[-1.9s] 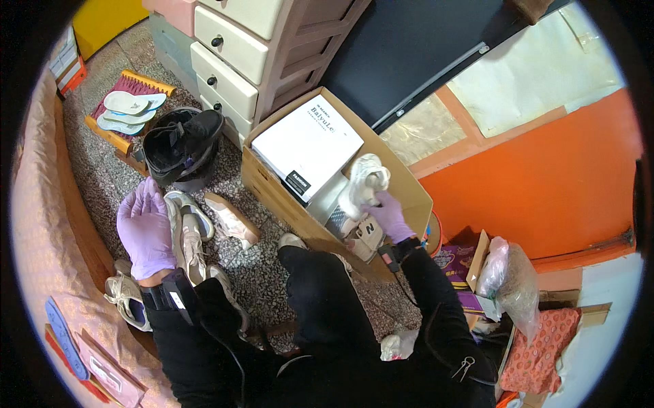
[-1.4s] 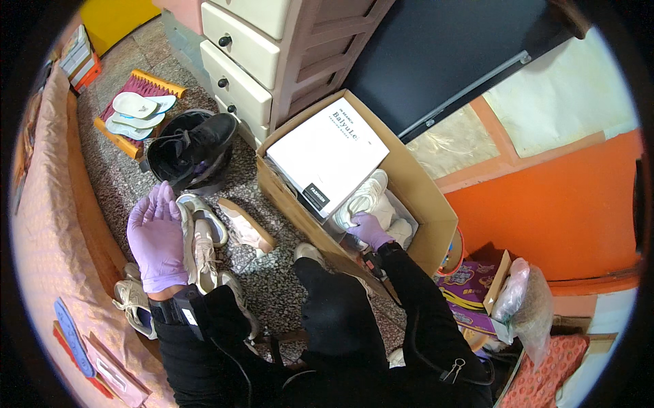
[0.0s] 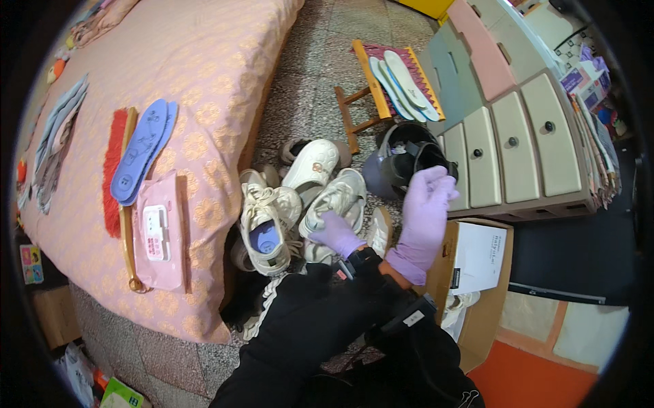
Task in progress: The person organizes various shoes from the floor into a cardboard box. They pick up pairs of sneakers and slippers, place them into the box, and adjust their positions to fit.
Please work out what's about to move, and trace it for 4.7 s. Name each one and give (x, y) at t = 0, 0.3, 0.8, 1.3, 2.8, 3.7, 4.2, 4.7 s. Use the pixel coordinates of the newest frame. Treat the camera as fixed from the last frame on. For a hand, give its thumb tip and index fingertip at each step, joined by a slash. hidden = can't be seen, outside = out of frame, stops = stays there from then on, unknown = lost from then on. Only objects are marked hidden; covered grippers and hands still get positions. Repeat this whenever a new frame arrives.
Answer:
white chunky sneaker: (458, 306) (458, 306) (458, 306) (458, 306) (453, 326) stops
white chunky sneaker: (335, 202) (413, 237) (485, 334) (446, 347) (455, 342) (444, 346) (445, 348) (455, 340)
left hand: (450, 179)/(445, 171) (406, 151)/(411, 142) (378, 154)/(393, 145) (391, 157)/(401, 150) (396, 161)/(411, 159) (396, 157)/(411, 156) (394, 157)/(410, 156) (384, 148)/(396, 145)
right hand: (312, 238)/(321, 218) (431, 253)/(430, 240) (477, 347)/(481, 343) (433, 353)/(437, 355) (437, 331)/(443, 332) (435, 354)/(429, 359) (428, 354)/(427, 360) (445, 351)/(443, 354)

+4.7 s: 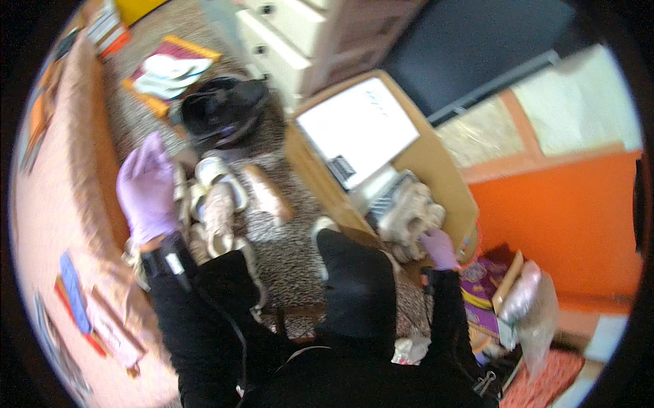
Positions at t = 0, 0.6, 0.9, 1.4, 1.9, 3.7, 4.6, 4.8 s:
cream sneaker with blue insole: (136, 263) (136, 263) (136, 263) (136, 263) (140, 277) (390, 180) hidden hidden
pale pink sneaker: (268, 194) (268, 194) (268, 194) (256, 206) stops
left hand: (137, 155)/(149, 139) (156, 140)/(169, 129) (105, 183)/(113, 168) (158, 128)/(163, 123) (154, 122)/(165, 114) (126, 154)/(137, 130) (187, 119)/(192, 110) (171, 124)/(176, 116)
right hand: (420, 236)/(425, 239) (276, 203)/(280, 196) (279, 235)/(285, 233) (269, 227)/(266, 213) (187, 278)/(166, 269) (375, 206)/(383, 202) (295, 210)/(289, 200) (243, 226)/(247, 221)

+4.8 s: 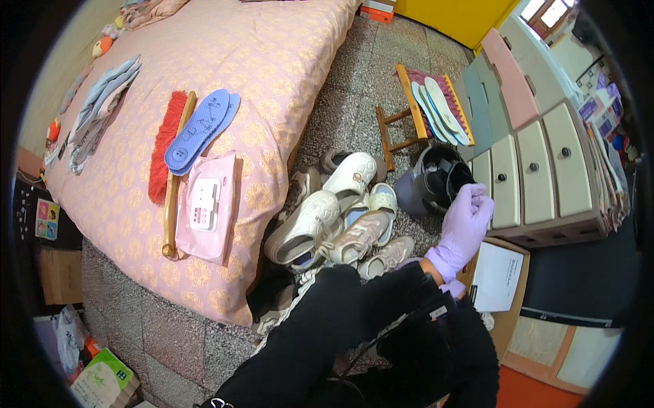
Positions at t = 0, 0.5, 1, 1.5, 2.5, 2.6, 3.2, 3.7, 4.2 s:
pale pink sneaker: (387, 257) (387, 257) (391, 253) (394, 254) (380, 257) (380, 256) (497, 289) (518, 291) (518, 281)
pale pink sneaker: (360, 237) (360, 237) (360, 237) (360, 237) (360, 237) (367, 238) (487, 269) (501, 284) (500, 283)
left hand: (488, 200)/(483, 191) (495, 211)/(487, 196) (493, 215)/(488, 198) (446, 157)/(454, 160) (445, 164)/(453, 167) (446, 164)/(454, 165) (442, 170)/(453, 170) (448, 171)/(458, 171) (452, 175)/(461, 175)
right hand: (401, 271)/(401, 268) (310, 248)/(323, 249) (359, 253)/(360, 254) (359, 265)/(363, 271) (350, 252)/(358, 260) (357, 254)/(364, 260) (487, 289)/(485, 289) (506, 298)/(508, 304) (510, 300)/(510, 303)

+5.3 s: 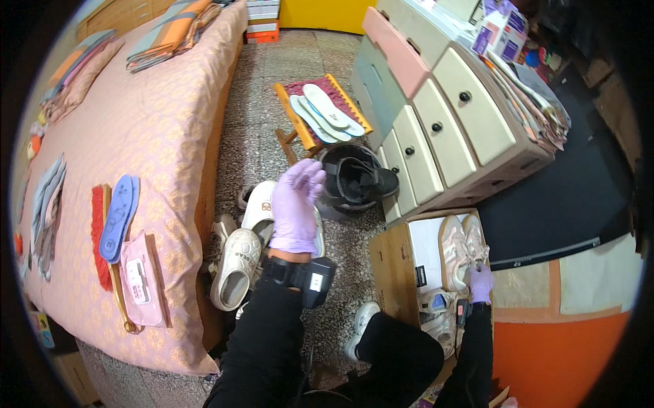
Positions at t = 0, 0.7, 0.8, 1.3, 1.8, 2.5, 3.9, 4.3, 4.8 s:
cream sneaker with blue insole: (437, 302) (437, 302) (437, 302) (437, 302) (454, 309) (442, 264) (431, 256) stops
black ankle boot: (362, 180) (362, 180) (362, 180) (362, 180) (362, 180) (362, 180) (360, 184) (481, 296) (466, 308)
left hand: (296, 167)/(307, 161) (279, 167)/(292, 159) (274, 166)/(290, 158) (285, 172)/(300, 164) (316, 182)/(329, 177) (309, 182)/(325, 178) (310, 174)/(323, 168) (289, 171)/(304, 164) (290, 179)/(304, 171)
right hand: (471, 268)/(478, 265) (402, 222)/(408, 210) (432, 240)/(438, 230) (433, 321)/(438, 313) (454, 319)/(462, 313) (443, 291)/(450, 280) (390, 180)/(387, 180) (523, 295)/(517, 289) (483, 317)/(482, 313)

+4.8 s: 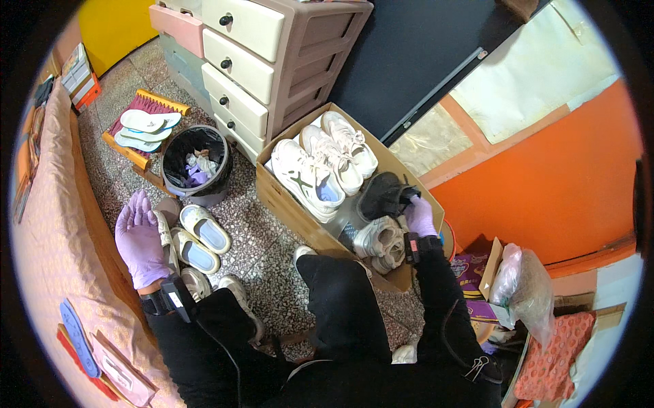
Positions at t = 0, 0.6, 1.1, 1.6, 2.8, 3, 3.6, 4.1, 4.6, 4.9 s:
black ankle boot: (387, 196) (373, 206) (358, 209) (351, 221) hidden hidden hidden hidden (355, 224) (355, 224)
black ankle boot: hidden hidden hidden hidden (219, 364) (219, 364) (219, 364) (231, 377) outside outside
left hand: (126, 210)/(135, 194) (142, 197)/(153, 181) (146, 199)/(158, 182) (143, 201)/(155, 184) (129, 200)/(140, 186) (176, 293)/(183, 285) (244, 380)/(229, 382) (245, 391)/(240, 388) outside outside
right hand: (410, 194)/(407, 190) (390, 204)/(386, 203) (356, 220)/(354, 214) (350, 205)/(349, 201) (360, 208)/(349, 200) (288, 232)/(275, 228) (271, 270)/(263, 266) (280, 295)/(270, 293) (261, 331)/(256, 324) (300, 362)/(288, 352)

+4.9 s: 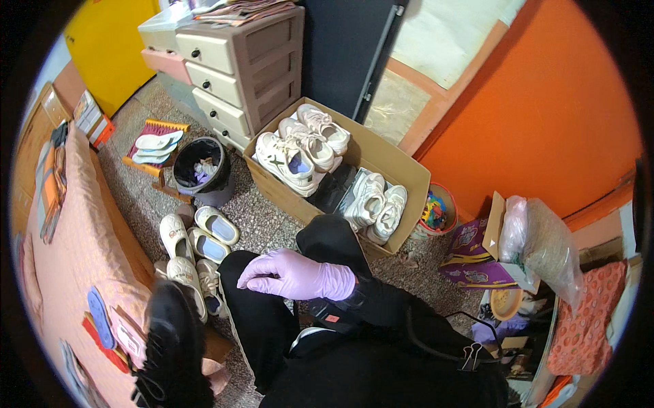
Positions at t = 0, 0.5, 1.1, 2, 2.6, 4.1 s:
white chunky sneaker: (366, 200) (366, 200) (366, 200) (366, 200) (366, 200) (316, 118)
white chunky sneaker: (388, 213) (388, 213) (388, 213) (388, 213) (388, 213) (346, 116)
black ankle boot: (174, 347) (316, 200) (357, 182) (335, 190) (336, 190) (308, 178)
left hand: (164, 403)/(154, 403) (264, 255)/(235, 240) (239, 208)/(240, 204) (242, 196)/(247, 192) stops
right hand: (248, 288)/(243, 282) (351, 230)/(303, 218) (379, 184)/(371, 181) (333, 200)/(352, 201) (340, 198)/(350, 191) (353, 115)/(363, 119)

